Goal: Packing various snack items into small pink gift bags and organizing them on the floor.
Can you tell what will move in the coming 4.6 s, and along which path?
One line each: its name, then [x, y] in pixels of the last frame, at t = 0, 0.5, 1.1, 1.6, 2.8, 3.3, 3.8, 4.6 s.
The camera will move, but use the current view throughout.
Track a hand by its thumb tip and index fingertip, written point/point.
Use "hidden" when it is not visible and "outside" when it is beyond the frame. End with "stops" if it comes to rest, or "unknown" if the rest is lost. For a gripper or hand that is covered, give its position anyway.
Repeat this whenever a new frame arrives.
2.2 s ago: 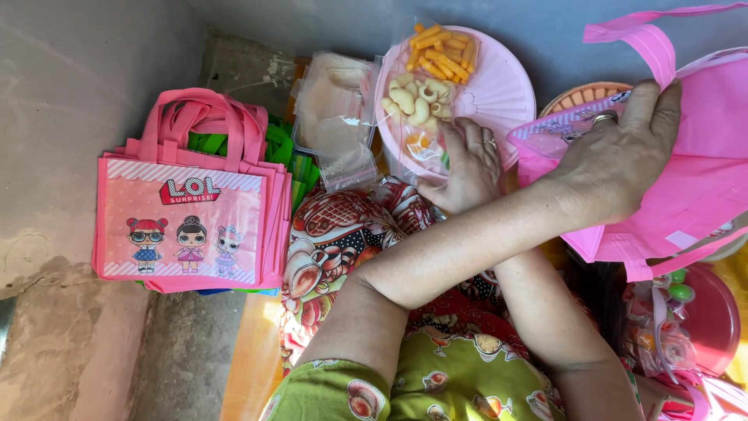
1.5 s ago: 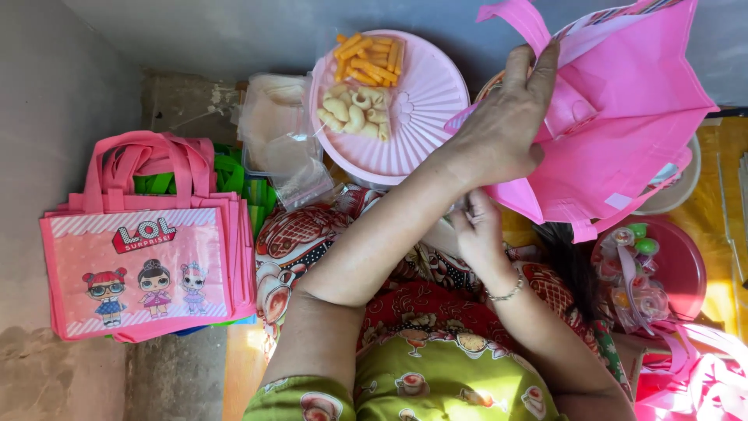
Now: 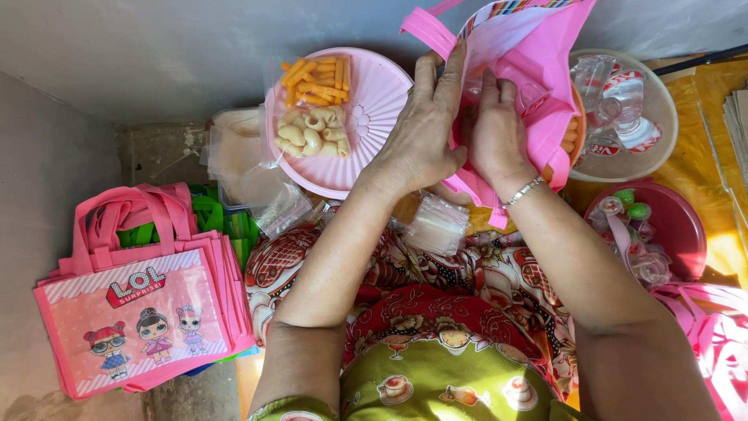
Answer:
pink LOL Surprise gift bag: [520, 94] [525, 105] [519, 112] [532, 113] [539, 99] [537, 101] [536, 105] [526, 115]
packet of pale macaroni-shaped snacks: [312, 132] [312, 132] [296, 134] [354, 151] [501, 144] [497, 160] [506, 150] [525, 152]
packet of orange snack sticks: [316, 81] [316, 81] [316, 81] [316, 81] [316, 81] [316, 81] [316, 81] [356, 97]
left hand: [459, 147]/[460, 43] [450, 136]/[469, 38] [447, 143]/[469, 48] [458, 142]/[477, 106] [435, 159]/[444, 77] [442, 161]/[456, 80] [448, 167]/[460, 82] [496, 171]/[480, 84]
right hand: [470, 109]/[489, 69] [378, 241]/[389, 239] [312, 147]/[277, 119] [357, 185]/[360, 148] [505, 157]/[487, 128] [529, 177]/[493, 159] [518, 187]/[507, 159] [329, 143]/[355, 79]

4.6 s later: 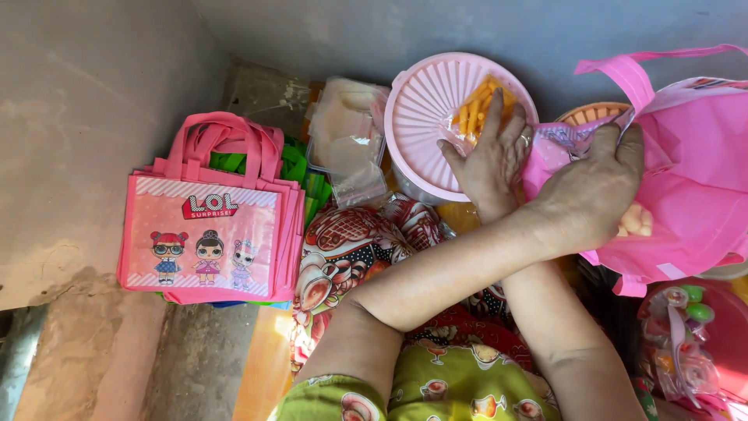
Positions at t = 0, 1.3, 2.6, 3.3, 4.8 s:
pink LOL Surprise gift bag: [672, 181] [680, 175] [720, 191] [691, 194] [695, 187]
packet of orange snack sticks: [482, 109] [645, 184] [625, 187] hidden hidden
left hand: [614, 223]/[633, 137] [568, 202]/[617, 130] [620, 163]/[636, 144] [657, 128]/[664, 130] [711, 196]/[673, 185]
right hand: [444, 142]/[499, 93] [677, 175]/[680, 194] [739, 280]/[734, 237] [719, 247]/[716, 260] [733, 174]/outside

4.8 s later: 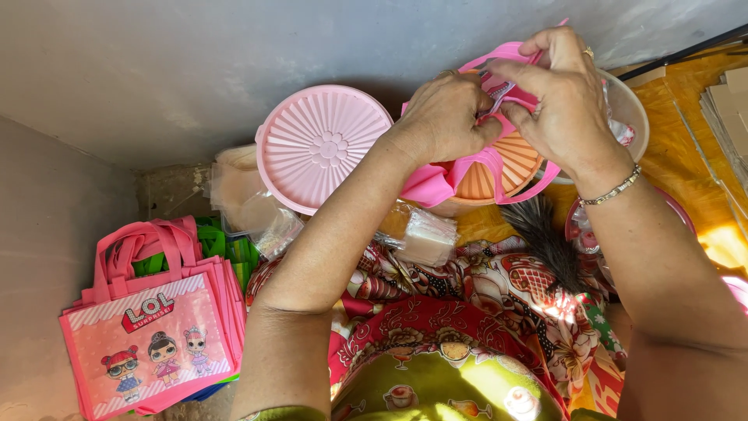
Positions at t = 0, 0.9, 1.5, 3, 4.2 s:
pink LOL Surprise gift bag: [482, 123] [492, 139] [465, 146] [485, 137] [488, 147]
left hand: [496, 125]/[470, 128] [457, 38]/[455, 24] [395, 148]/[399, 121] [407, 169]/[394, 178] [421, 126]/[420, 125]
right hand: [502, 101]/[497, 74] [505, 84]/[522, 86] [489, 152]/[457, 120] [441, 99]/[460, 90] [572, 115]/[574, 99]

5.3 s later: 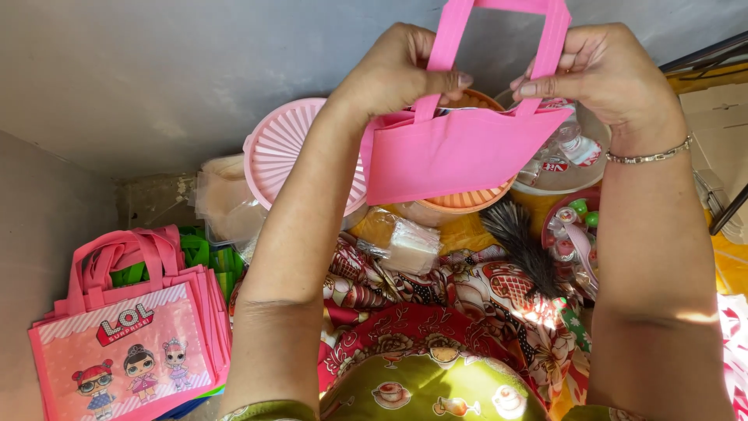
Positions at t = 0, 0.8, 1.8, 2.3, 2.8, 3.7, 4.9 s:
pink LOL Surprise gift bag: [456, 152] [459, 155] [459, 151] [460, 143] [453, 142] [443, 135] [448, 141]
dark feather duster: [526, 251] [526, 251] [528, 256] [686, 220] [597, 171] [491, 221] [620, 239]
left hand: [470, 82]/[456, 85] [440, 82]/[440, 99] [392, 155]/[391, 127] [384, 120]/[376, 147] [387, 127]/[391, 145] [386, 141]/[389, 153] [388, 149]/[390, 143]
right hand: [521, 92]/[524, 77] [568, 65]/[568, 83] [548, 307]/[567, 309] [590, 352]/[573, 352] [541, 260]/[529, 273] [509, 345]/[537, 325] [595, 341]/[590, 348]

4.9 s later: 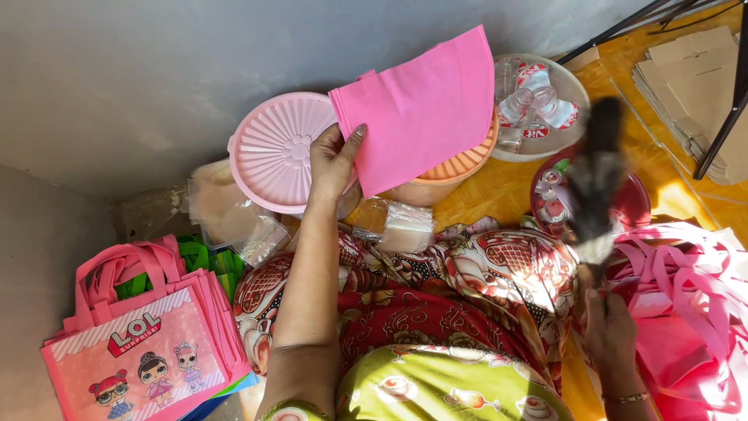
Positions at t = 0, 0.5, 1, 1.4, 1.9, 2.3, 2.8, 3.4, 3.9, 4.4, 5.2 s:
pink LOL Surprise gift bag: [417, 113] [416, 116] [413, 120] [426, 119] [431, 116] [435, 96] [465, 83] [457, 68] [460, 84] [453, 88] [437, 84]
dark feather duster: [596, 187] [574, 121] [551, 115] [557, 144] [570, 140] [544, 152] [531, 166] [485, 118] [554, 110] [517, 107] [401, 140]
left hand: [362, 128]/[363, 123] [360, 129]/[361, 119] [351, 115]/[328, 98] [440, 68]/[416, 65] [437, 81]/[427, 64] [428, 37]/[447, 61] [441, 32]/[457, 25] [458, 100]/[444, 87] [427, 82]/[430, 85] [444, 141]/[427, 114] [387, 111]/[393, 107]
right hand: [587, 290]/[585, 299] [573, 227]/[577, 236] [572, 214]/[572, 216] [595, 270]/[602, 285] [597, 276]/[599, 288] [578, 273]/[574, 270] [558, 270]/[560, 265] [482, 228]/[473, 230] [519, 230]/[509, 239] [493, 241]/[484, 243] [453, 264]/[459, 263]

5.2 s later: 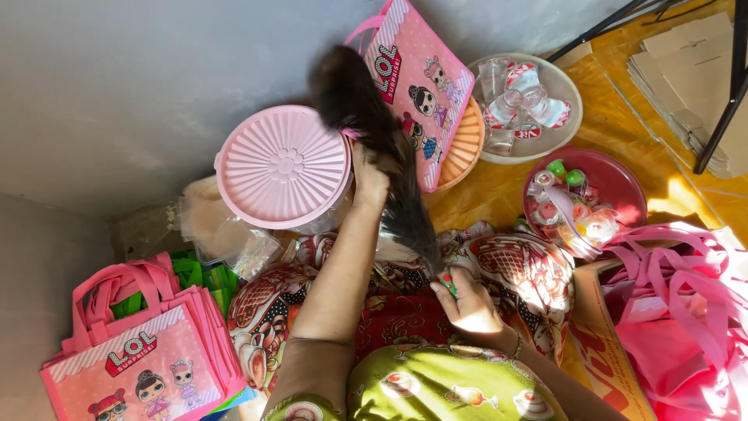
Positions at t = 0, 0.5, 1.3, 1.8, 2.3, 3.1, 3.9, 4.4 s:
pink LOL Surprise gift bag: [415, 94] [412, 106] [367, 122] [372, 124] [364, 120] stops
dark feather duster: [383, 150] [421, 106] [494, 116] [359, 146] [364, 201] [532, 168] [514, 191] [529, 192]
left hand: [364, 124]/[372, 118] [375, 128]/[390, 123] [302, 102]/[311, 107] [289, 116]/[287, 105] [315, 152]/[312, 157] [323, 156]/[329, 154] [369, 204]/[329, 177] [363, 191]/[355, 174]
right hand: [441, 275]/[448, 273] [490, 245]/[493, 249] [519, 238]/[522, 244] [464, 254]/[470, 231] [473, 288]/[475, 263] [566, 286]/[573, 271] [579, 306]/[591, 296] [603, 310]/[616, 294]

